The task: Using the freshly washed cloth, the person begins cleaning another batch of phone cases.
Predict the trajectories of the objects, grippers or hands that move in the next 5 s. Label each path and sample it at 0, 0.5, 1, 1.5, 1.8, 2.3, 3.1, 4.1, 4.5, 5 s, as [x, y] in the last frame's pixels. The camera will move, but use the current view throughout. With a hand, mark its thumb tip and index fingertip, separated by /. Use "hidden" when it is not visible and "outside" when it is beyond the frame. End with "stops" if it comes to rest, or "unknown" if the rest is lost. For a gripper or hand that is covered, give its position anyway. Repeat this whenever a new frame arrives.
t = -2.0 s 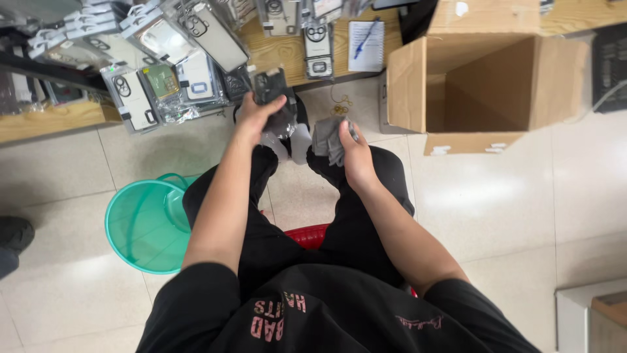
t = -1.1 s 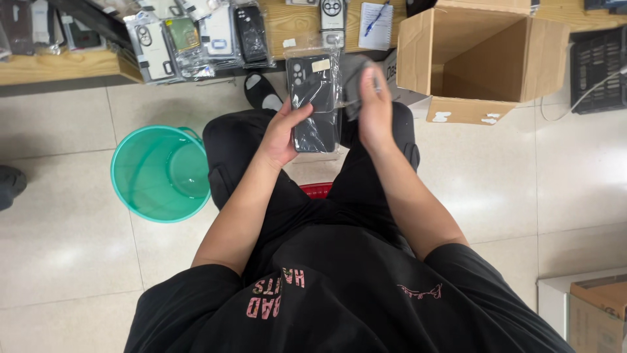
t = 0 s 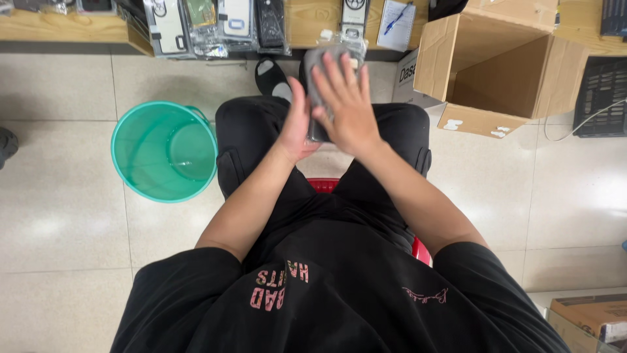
grey cloth: [321, 71] [377, 51] [390, 72] [347, 135] [363, 85] [337, 119] [331, 117] [356, 101] [347, 99] [368, 84]
black phone case in clear bag with cream sticker: [331, 96] [346, 113] [355, 123] [333, 87] [336, 82] [319, 85] [312, 82] [288, 67] [304, 73] [287, 68]
left hand: [295, 83]/[345, 80] [343, 125]/[349, 99] [353, 132]/[361, 111] [335, 97]/[326, 79] [342, 103]/[336, 83] [319, 91]/[311, 76] [317, 85]/[308, 76] [294, 74]/[279, 63] [309, 84]/[301, 70] [287, 76]/[285, 75]
right hand: [312, 115]/[316, 73] [408, 36]/[399, 41] [385, 68]/[392, 69] [348, 117]/[355, 98] [357, 80]/[365, 67] [326, 118]/[340, 98] [322, 112]/[336, 94] [383, 100]/[378, 85] [350, 86]/[357, 67] [386, 73]/[386, 60]

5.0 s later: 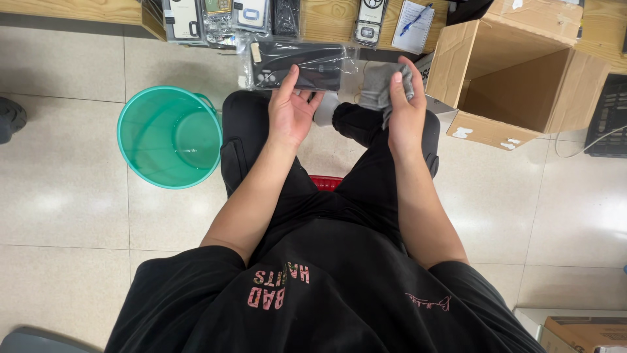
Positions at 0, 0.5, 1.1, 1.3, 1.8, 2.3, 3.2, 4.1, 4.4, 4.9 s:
grey cloth: [380, 88] [365, 108] [357, 119] [356, 124] [355, 128] [370, 112] [372, 133] [394, 95] [349, 86] [385, 58]
black phone case in clear bag with cream sticker: [299, 66] [306, 66] [313, 72] [320, 77] [323, 67] [325, 73] [335, 76] [310, 59] [326, 63] [361, 83]
left hand: [299, 74]/[297, 73] [308, 75]/[304, 76] [304, 75]/[322, 69] [311, 79]/[329, 75] [347, 89]/[342, 87] [350, 100]/[347, 101] [349, 109]/[348, 100] [328, 96]/[327, 94] [343, 108]/[345, 103] [359, 126]/[363, 121]
right hand: [399, 79]/[400, 65] [358, 89]/[365, 83] [362, 103]/[365, 98] [358, 104]/[363, 107] [355, 101]/[363, 102] [368, 111]/[375, 99] [375, 110]/[368, 108] [416, 99]/[423, 78] [336, 109]/[344, 76] [382, 64]/[397, 43]

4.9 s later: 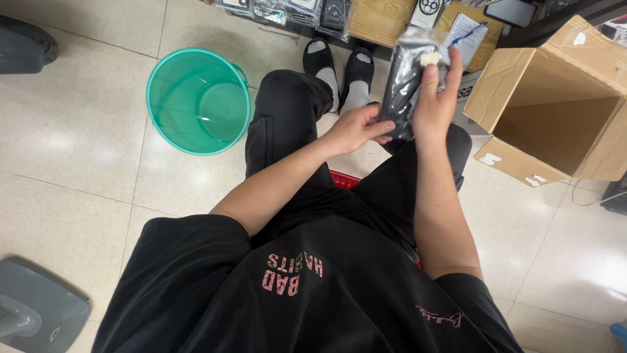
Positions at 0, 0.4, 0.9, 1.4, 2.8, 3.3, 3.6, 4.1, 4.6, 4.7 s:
grey cloth: [439, 67] [479, 54] [379, 133] [455, 96] [458, 126] [466, 120] [465, 121] [463, 120] stops
black phone case in clear bag with cream sticker: [409, 86] [405, 97] [422, 115] [389, 118] [410, 30] [418, 26] stops
black phone case in crinkled clear bag: [335, 15] [335, 15] [335, 15] [335, 15] [335, 15] [335, 15] [335, 15] outside [344, 5] [346, 6]
left hand: [395, 130]/[400, 125] [383, 129]/[365, 134] [378, 143]/[377, 139] [358, 139]/[364, 132] [415, 39]/[403, 38] [417, 23]/[397, 16] [351, 14]/outside [354, 27]/outside [372, 13]/[338, 0] [375, 16]/[350, 9]
right hand: [434, 71]/[455, 54] [523, 37]/[531, 20] [368, 147]/[375, 113] [478, 79]/[464, 86] [470, 120]/[480, 110] [477, 113]/[477, 110] [476, 112]/[476, 109] [474, 110]/[475, 109] [470, 109]/[473, 106] [469, 110]/[474, 102]

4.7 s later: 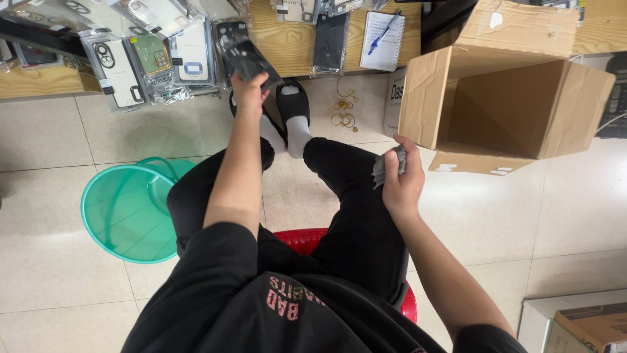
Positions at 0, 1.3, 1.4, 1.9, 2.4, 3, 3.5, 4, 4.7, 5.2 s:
grey cloth: [387, 167] [319, 335] [314, 331] [317, 314] [319, 334] [319, 332] [330, 312] [327, 332] [326, 318] [297, 327]
black phone case in crinkled clear bag: [245, 57] [264, 217] [262, 221] [266, 209] [229, 224] [277, 225] [288, 224] [271, 226] [280, 219] [280, 219]
left hand: [272, 68]/[246, 67] [250, 281]/[251, 255] [254, 292]/[263, 284] [284, 305]/[279, 285] [246, 315]/[236, 295] [288, 310]/[289, 291] [303, 330]/[299, 299] [293, 317]/[283, 292] [302, 316]/[302, 291] [277, 325]/[292, 282]
right hand: [394, 156]/[398, 142] [303, 336]/[298, 309] [302, 329]/[300, 313] [308, 309]/[312, 293] [321, 326]/[311, 313] [316, 320]/[318, 315] [324, 291]/[321, 294] [318, 322]/[315, 313] [315, 315]/[324, 284] [286, 323]/[286, 310]

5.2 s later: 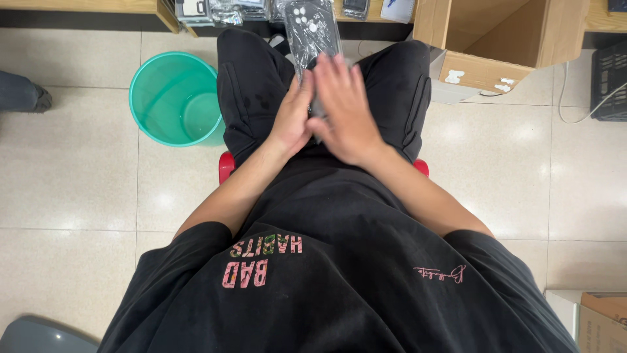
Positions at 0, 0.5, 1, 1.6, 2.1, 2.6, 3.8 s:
grey cloth: [321, 116] [329, 110] [337, 104] [347, 103] [376, 63] [368, 62] [346, 83]
black phone case in crinkled clear bag: [313, 47] [344, 82] [332, 59] [340, 58] [355, 73] [348, 71] [338, 41]
left hand: [309, 78]/[323, 65] [336, 98]/[352, 97] [337, 95]/[332, 78] [338, 98]/[330, 83] [358, 97]/[347, 75] [344, 98]/[341, 90] [333, 79]/[326, 67]
right hand: [310, 125]/[318, 69] [349, 31]/[349, 2] [342, 88]/[346, 66] [339, 90]/[342, 86] [382, 27]/[376, 29] [370, 25]/[365, 23] [337, 72]/[343, 67]

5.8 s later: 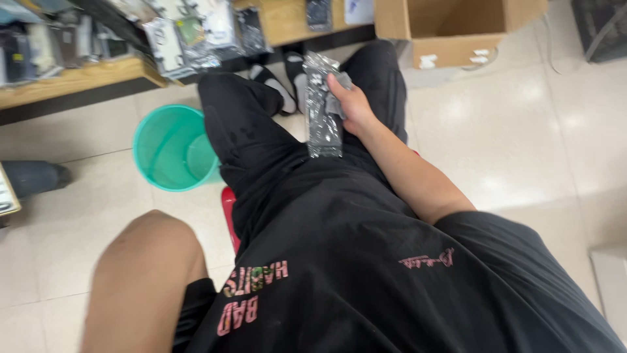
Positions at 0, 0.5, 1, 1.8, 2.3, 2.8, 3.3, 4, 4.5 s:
grey cloth: [337, 96] [339, 97] [340, 73] [334, 63] [332, 69] [365, 38] [324, 73] [339, 61] [376, 38]
black phone case in crinkled clear bag: [322, 106] [326, 108] [318, 80] [277, 68] [313, 104] [309, 93] [297, 73] [304, 105] [289, 79]
right hand: [330, 81]/[326, 86] [333, 84]/[328, 87] [342, 45]/[326, 56] [333, 68]/[339, 40] [322, 56]/[331, 69] [376, 13]/[365, 30] [332, 43]/[319, 49] [331, 49]/[332, 61] [395, 16]/[380, 20]

